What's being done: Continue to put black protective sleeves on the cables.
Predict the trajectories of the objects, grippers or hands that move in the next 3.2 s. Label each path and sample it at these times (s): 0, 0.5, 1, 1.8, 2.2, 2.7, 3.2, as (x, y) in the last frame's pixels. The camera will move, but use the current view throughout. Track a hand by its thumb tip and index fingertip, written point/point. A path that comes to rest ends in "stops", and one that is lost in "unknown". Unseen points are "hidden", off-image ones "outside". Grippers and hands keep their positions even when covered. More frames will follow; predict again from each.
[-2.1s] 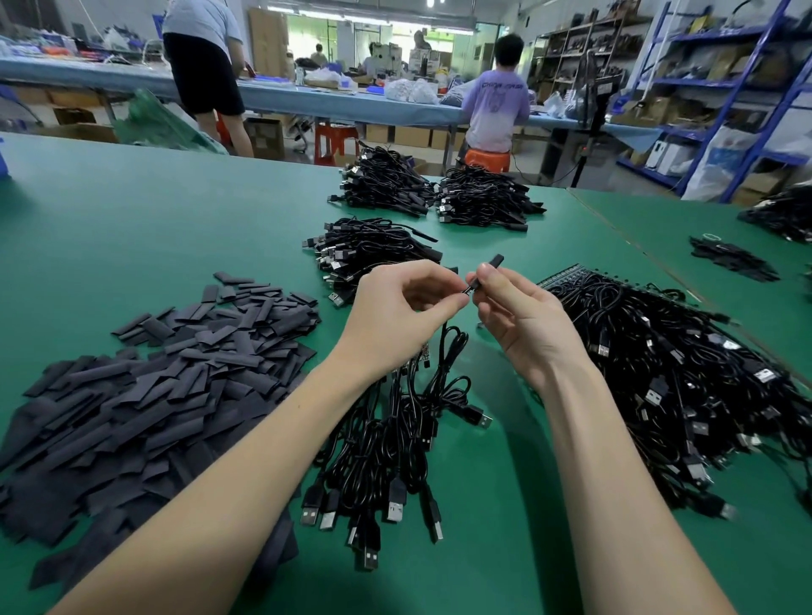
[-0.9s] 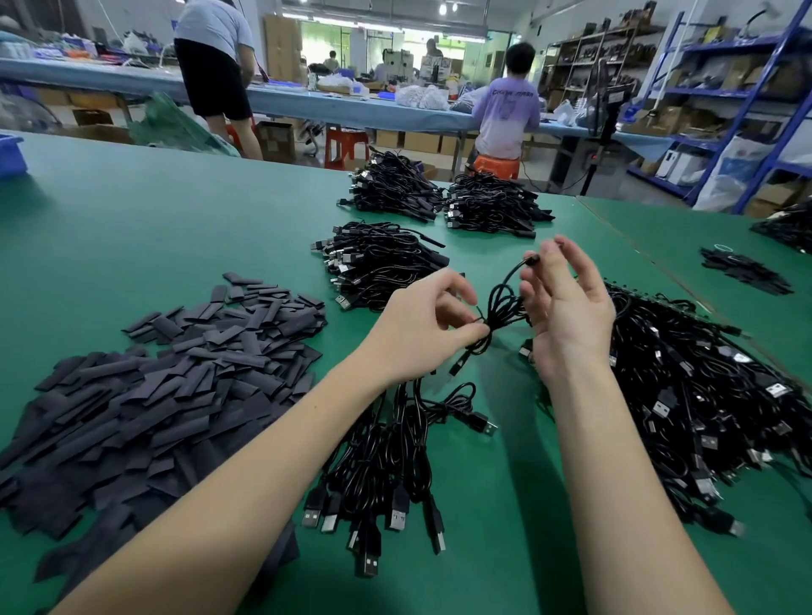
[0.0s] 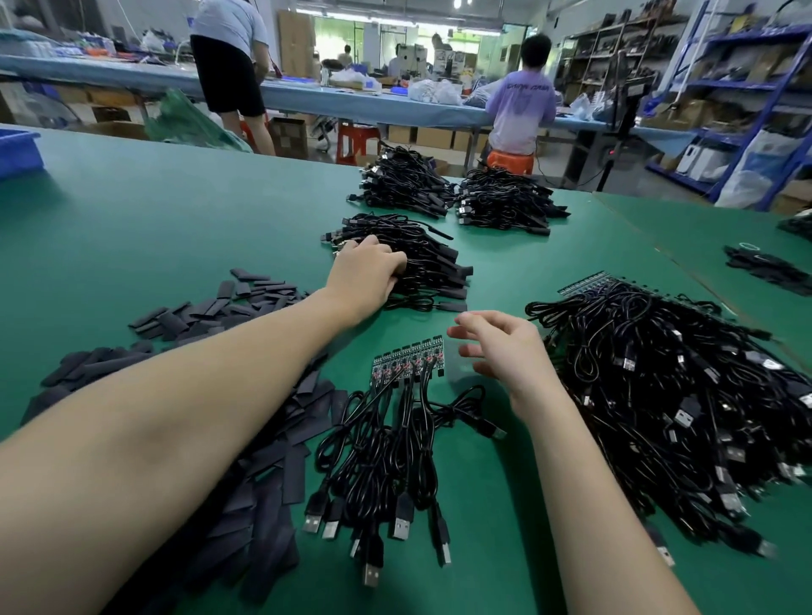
circuit board strip with attached USB cables: (387, 441) (383, 443) (378, 448) (382, 452) (385, 450) (377, 450) (373, 457)
coiled black USB cable: (461, 406) (459, 408) (455, 411) (452, 410) (442, 398) (466, 369) (464, 363)
left hand: (396, 272)/(400, 268) (432, 319)/(434, 328) (432, 322)/(430, 332) (436, 325)/(436, 335) (438, 324)/(438, 334) (420, 320)/(416, 336) (439, 299)/(448, 303)
right hand: (464, 314)/(455, 319) (434, 308)/(439, 333) (432, 320)/(439, 345) (434, 310)/(434, 335) (448, 302)/(446, 327) (524, 277)/(522, 300) (502, 243)/(507, 276)

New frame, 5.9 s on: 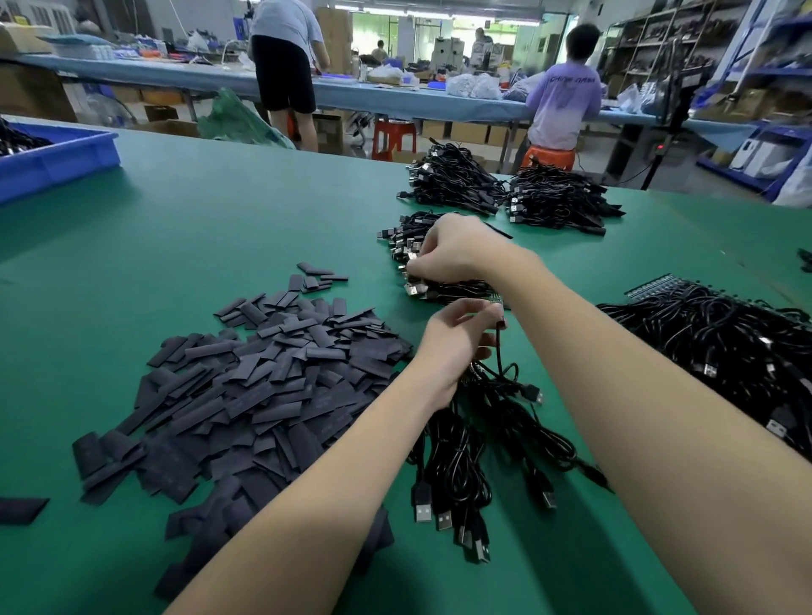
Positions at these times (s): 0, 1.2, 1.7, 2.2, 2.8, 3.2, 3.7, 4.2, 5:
coiled black USB cable: (505, 378) (508, 378) (510, 376) (505, 375) (500, 369) (495, 365) (493, 362) (499, 364) (529, 317)
black protective sleeve: hidden (541, 288) (531, 305) (548, 296) (543, 295) (547, 294) (528, 295) (523, 288) (576, 270)
left hand: (492, 310)/(494, 308) (510, 322)/(505, 303) (506, 324)/(502, 310) (510, 324)/(510, 313) (510, 318)/(512, 310) (510, 317)/(513, 314) (508, 315)/(501, 305) (512, 307)/(498, 302) (530, 332)/(516, 309)
right hand: (416, 265)/(428, 270) (538, 295)/(523, 287) (531, 313)/(521, 294) (547, 298)/(535, 290) (540, 299)/(528, 291) (544, 297)/(535, 292) (523, 301)/(513, 295) (516, 292)/(528, 271) (565, 271)/(579, 261)

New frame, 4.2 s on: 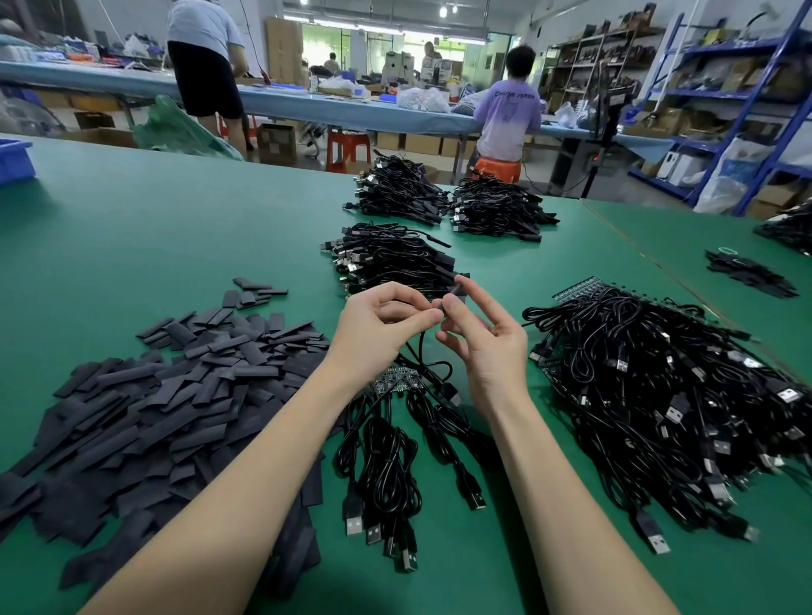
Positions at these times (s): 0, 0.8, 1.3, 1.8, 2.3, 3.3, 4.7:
coiled black USB cable: (431, 370) (460, 323) (414, 266) hidden hidden hidden hidden
black protective sleeve: (450, 295) (500, 276) hidden hidden hidden hidden hidden
left hand: (441, 314)/(428, 310) (460, 338)/(448, 316) (403, 283)/(401, 268) (412, 300)/(406, 286) (406, 353)/(400, 358) (430, 329)/(436, 337) unknown
right hand: (443, 300)/(454, 279) (490, 278)/(503, 268) (486, 301)/(500, 296) (448, 318)/(440, 319) (412, 345)/(420, 357) (431, 326)/(427, 337) (334, 315)/(316, 316)

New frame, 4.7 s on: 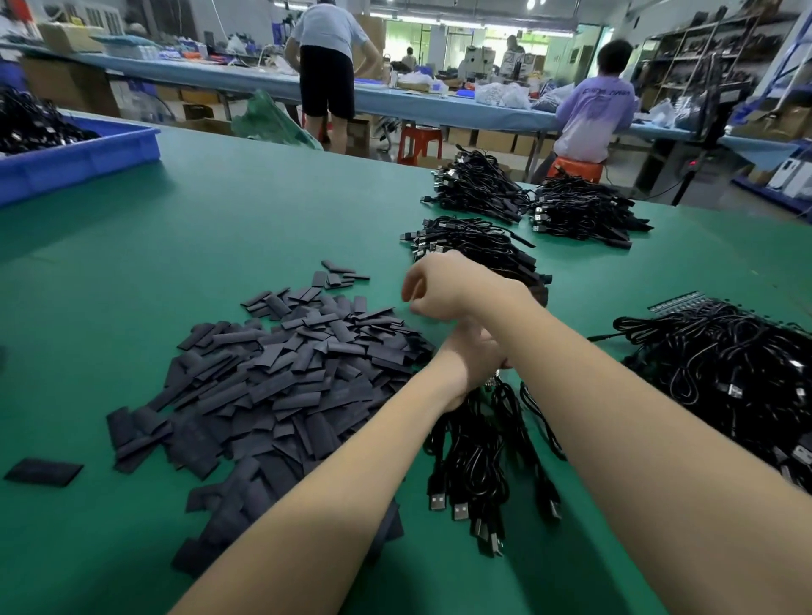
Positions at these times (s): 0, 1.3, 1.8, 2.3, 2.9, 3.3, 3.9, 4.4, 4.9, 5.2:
coiled black USB cable: hidden hidden (546, 421) (545, 431) (533, 427) (530, 397) (527, 393) (527, 389) (532, 383) (528, 381)
black protective sleeve: hidden (413, 308) (580, 295) (567, 308) (556, 320) (591, 310) (584, 313) (570, 308) (562, 302) (557, 302)
right hand: (418, 304)/(401, 304) (424, 307)/(424, 306) (562, 306)/(563, 292) (558, 320)/(557, 302) (549, 332)/(544, 315) (582, 317)/(577, 305) (571, 322)/(567, 311) (559, 312)/(566, 296) (566, 299)/(574, 280) (559, 300)/(566, 282)

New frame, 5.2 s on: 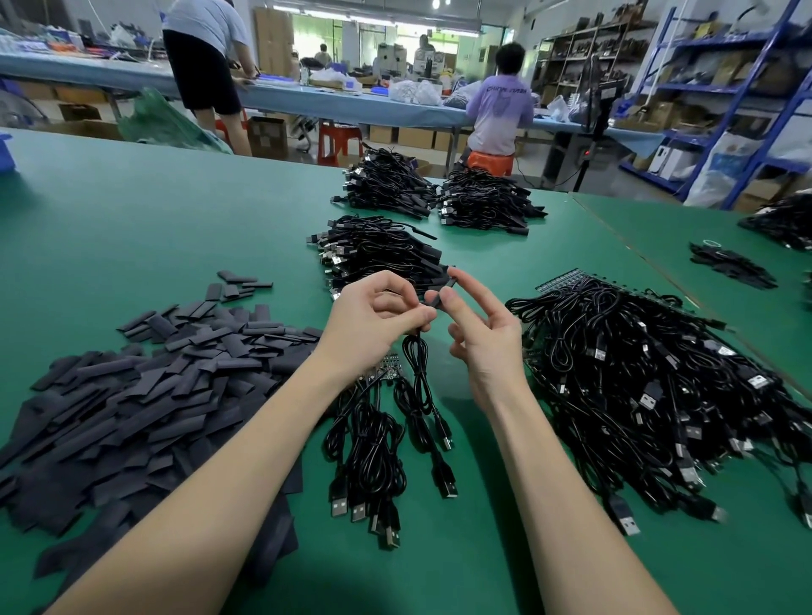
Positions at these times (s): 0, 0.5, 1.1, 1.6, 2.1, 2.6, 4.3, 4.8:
coiled black USB cable: (420, 370) (420, 361) (437, 312) (410, 237) (394, 256) hidden hidden hidden
black protective sleeve: (443, 292) (448, 284) (494, 265) (466, 243) hidden hidden hidden hidden
coiled black USB cable: (415, 420) (415, 420) (415, 420) (415, 420) (415, 420) (418, 424) (432, 386) (425, 384)
left hand: (430, 315)/(413, 307) (437, 306)/(418, 296) (443, 296)/(441, 289) (417, 242)/(419, 232) (397, 268)/(387, 256) (395, 338)/(390, 345) (428, 334)/(429, 328) unknown
right hand: (444, 289)/(449, 272) (447, 282)/(458, 266) (492, 266)/(508, 256) (493, 285)/(494, 279) (418, 328)/(413, 335) (398, 337)/(405, 353) (397, 265)/(402, 274) (318, 333)/(333, 314)

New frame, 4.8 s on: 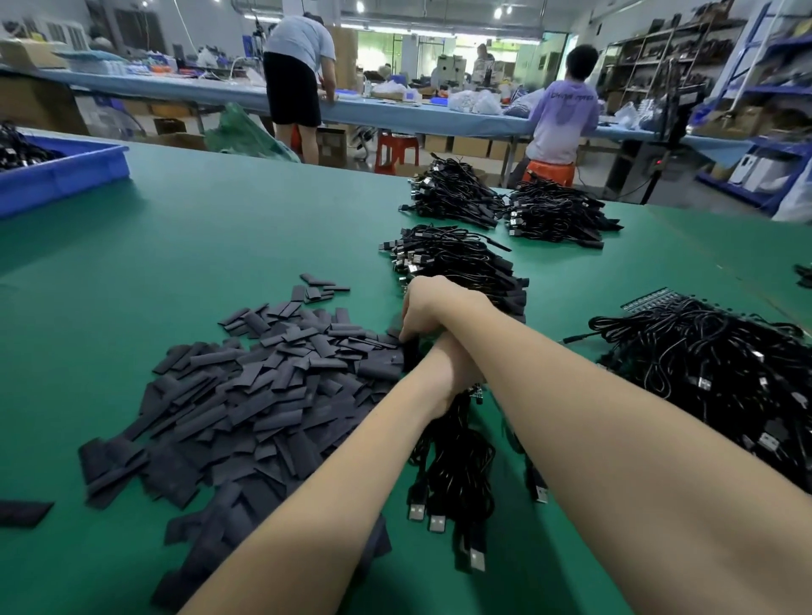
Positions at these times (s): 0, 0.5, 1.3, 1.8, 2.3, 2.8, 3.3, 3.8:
coiled black USB cable: (510, 399) (503, 397) (504, 417) (499, 421) (500, 406) (502, 395) stops
black protective sleeve: hidden hidden (559, 318) (556, 324) (562, 324) (574, 327) (560, 327) (547, 316)
right hand: (396, 339)/(409, 322) (450, 282)/(455, 280) (543, 319)/(538, 309) (535, 332)/(536, 315) (542, 330)/(540, 322) (558, 329)/(553, 323) (542, 333)/(532, 324) (549, 309)/(553, 293)

